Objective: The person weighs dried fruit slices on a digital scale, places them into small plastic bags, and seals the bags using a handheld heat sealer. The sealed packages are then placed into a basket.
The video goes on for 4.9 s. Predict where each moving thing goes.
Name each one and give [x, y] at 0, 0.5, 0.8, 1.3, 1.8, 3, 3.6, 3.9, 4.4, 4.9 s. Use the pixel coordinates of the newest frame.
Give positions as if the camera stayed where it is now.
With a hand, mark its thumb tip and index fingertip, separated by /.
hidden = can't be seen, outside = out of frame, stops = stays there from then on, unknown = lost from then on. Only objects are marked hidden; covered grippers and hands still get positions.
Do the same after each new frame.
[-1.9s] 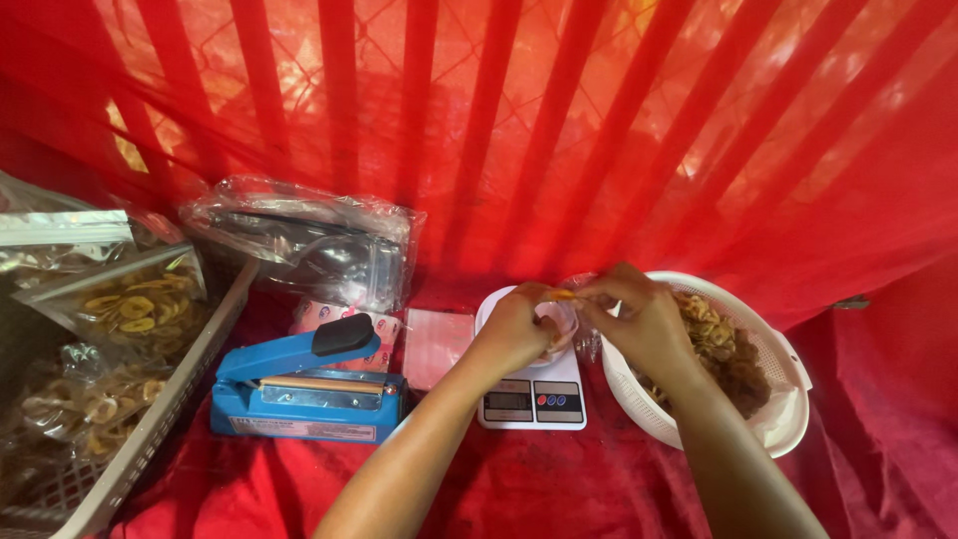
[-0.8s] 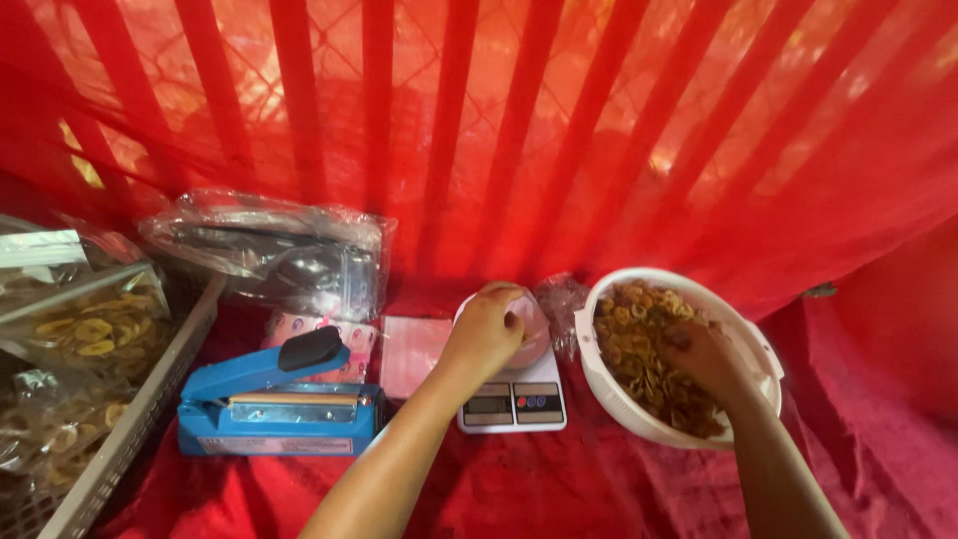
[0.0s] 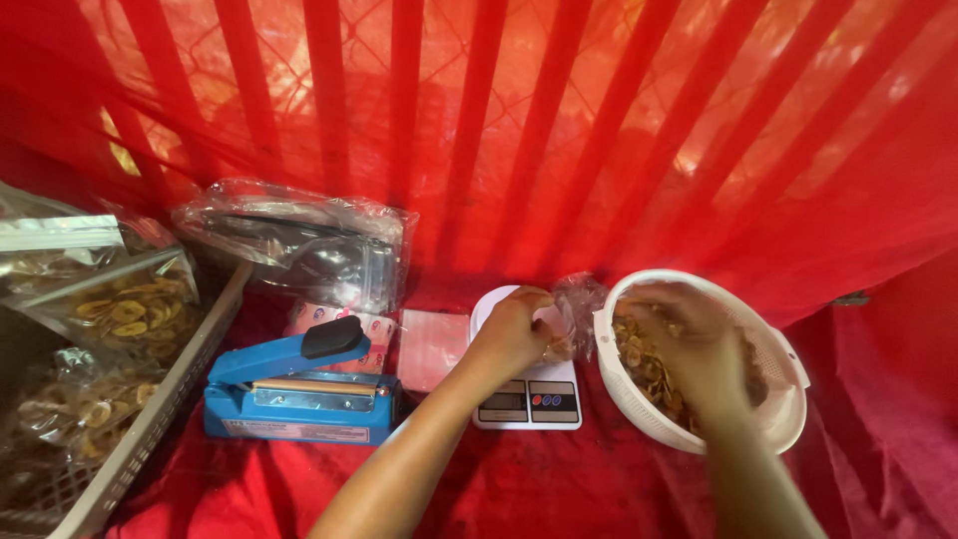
small clear plastic bag of banana chips: [552, 335] [554, 335] [544, 330] [549, 332] [542, 329] [531, 326] [522, 321] [523, 320] [517, 318] [522, 326]
left hand: [539, 328]/[552, 301] [532, 326]/[546, 300] [534, 326]/[547, 299] [536, 328]/[551, 300] [539, 333]/[543, 303] [518, 357]/[532, 343] [504, 363]/[509, 360] [501, 357]/[502, 357] [499, 354]/[502, 350] [502, 358]/[513, 351]
right hand: [630, 314]/[628, 295] [591, 329]/[576, 317] [675, 336]/[682, 327] [653, 318]/[653, 304] [568, 329]/[556, 320] [652, 347]/[644, 329] [597, 374]/[589, 358] [538, 346]/[538, 339] [531, 336]/[532, 328] [696, 342]/[695, 340]

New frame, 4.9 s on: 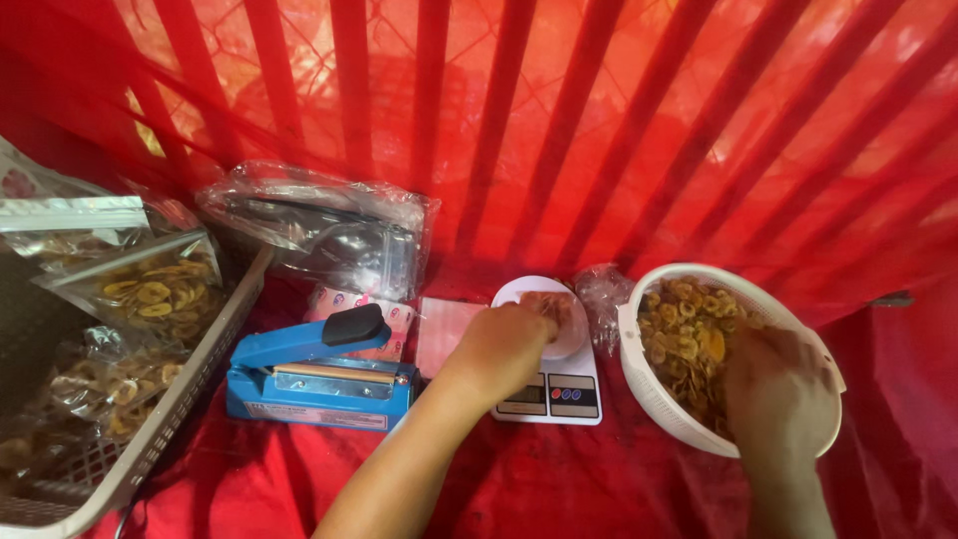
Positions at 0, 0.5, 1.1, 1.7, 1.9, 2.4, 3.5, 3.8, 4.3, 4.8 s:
small clear plastic bag of banana chips: [548, 313] [549, 312] [557, 358] [568, 309] [561, 301] [550, 271] [559, 284] [546, 295] [489, 320] [301, 389]
left hand: [526, 345]/[537, 338] [546, 372]/[547, 364] [524, 340]/[525, 330] [551, 319]/[547, 309] [556, 280]/[566, 250] [521, 246]/[509, 210] [536, 251]/[547, 259] [527, 255]/[538, 263] [410, 369]/[415, 346] [278, 433]/[282, 401]
right hand: [732, 338]/[731, 336] [609, 376]/[592, 346] [594, 342]/[606, 344] [617, 314]/[609, 298] [616, 296]/[620, 260] [588, 269]/[585, 265] [612, 259]/[601, 256] [595, 264]/[578, 259] [493, 281]/[476, 283] [318, 406]/[292, 393]

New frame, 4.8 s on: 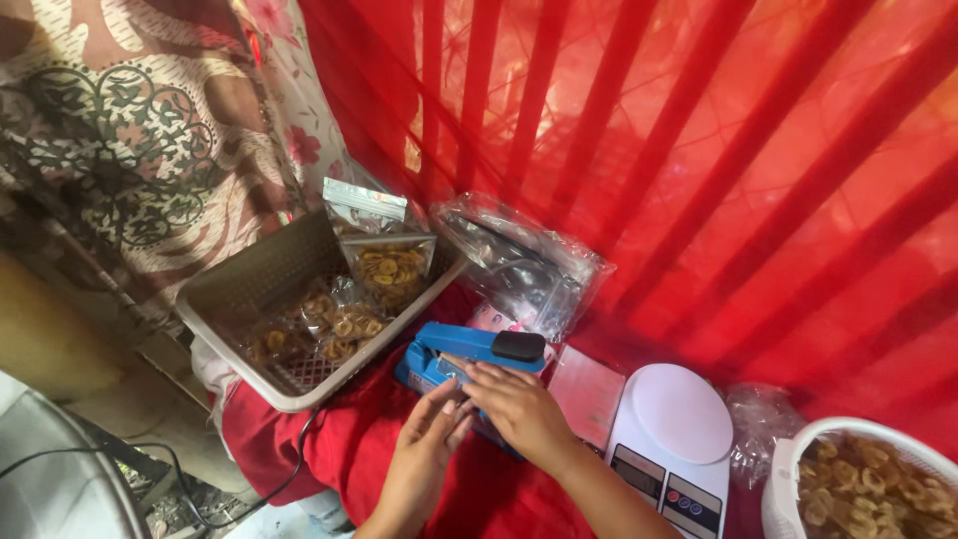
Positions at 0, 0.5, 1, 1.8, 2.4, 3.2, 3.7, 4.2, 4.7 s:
small clear plastic bag of banana chips: [476, 383] [470, 377] [465, 383] [461, 388] [465, 384] [493, 389] stops
left hand: [449, 410]/[457, 386] [470, 412]/[463, 385] [468, 412]/[458, 381] [465, 401]/[444, 372] [471, 407]/[455, 373] [477, 409]/[462, 376] [484, 398]/[464, 365] [481, 403]/[466, 374] [478, 405]/[464, 374]
right hand: [485, 402]/[470, 383] [495, 431]/[480, 379] [474, 416]/[457, 365] [475, 418]/[456, 369] [473, 398]/[453, 357] [503, 345]/[485, 346] [496, 360]/[489, 367] [489, 356]/[479, 338] [479, 356]/[482, 317]

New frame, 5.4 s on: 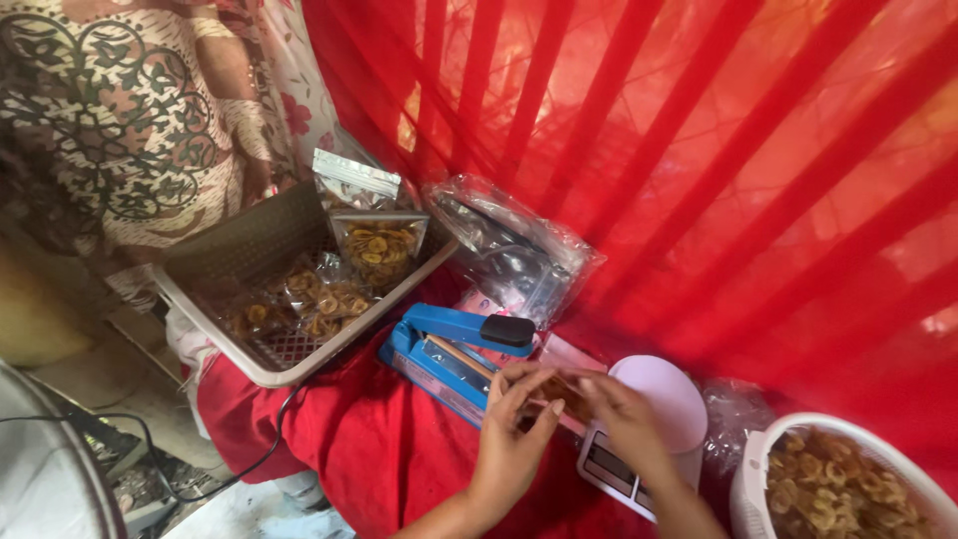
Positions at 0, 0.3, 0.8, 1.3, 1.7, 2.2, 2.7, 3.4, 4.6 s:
small clear plastic bag of banana chips: [558, 395] [608, 419] [585, 404] [579, 447] [555, 399] [469, 364] [449, 365] stops
left hand: [555, 408]/[546, 372] [585, 387]/[587, 380] [576, 384]/[584, 390] [565, 391]/[567, 398] [519, 366]/[527, 368] [431, 379]/[438, 361] [448, 379]/[448, 357] [448, 375]/[442, 356] [447, 369]/[421, 339]
right hand: [587, 383]/[565, 374] [643, 384]/[612, 383] [627, 396]/[611, 385] [618, 407]/[598, 401] [599, 370]/[581, 365] [486, 351]/[476, 337] [471, 391]/[452, 370] [456, 369]/[435, 335] [472, 378]/[455, 338]

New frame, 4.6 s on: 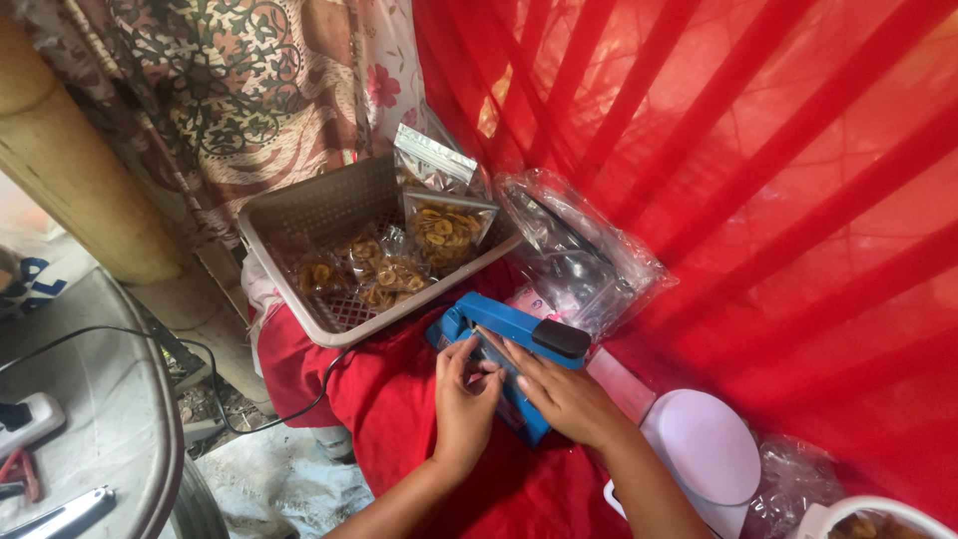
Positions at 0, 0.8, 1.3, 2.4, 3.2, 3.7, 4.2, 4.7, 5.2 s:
left hand: [500, 370]/[480, 335] [505, 375]/[481, 332] [504, 376]/[482, 334] [509, 376]/[481, 334] [511, 379]/[483, 336] [511, 382]/[495, 345] stops
right hand: [523, 384]/[514, 340] [527, 390]/[521, 346] [515, 379]/[510, 335] [530, 399]/[531, 355] [526, 399]/[530, 354] [521, 405]/[530, 354] [526, 402]/[531, 351] [522, 391]/[518, 347] [512, 376]/[509, 337]

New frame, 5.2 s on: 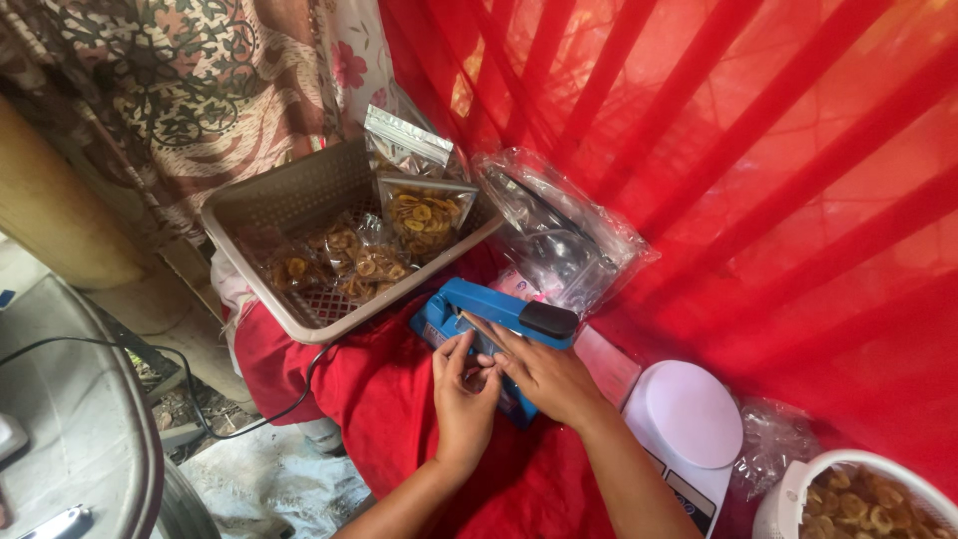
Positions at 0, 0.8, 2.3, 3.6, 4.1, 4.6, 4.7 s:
right hand: [498, 358]/[493, 318] [521, 382]/[518, 337] [521, 386]/[516, 343] [520, 388]/[514, 343] [518, 395]/[512, 348] stops

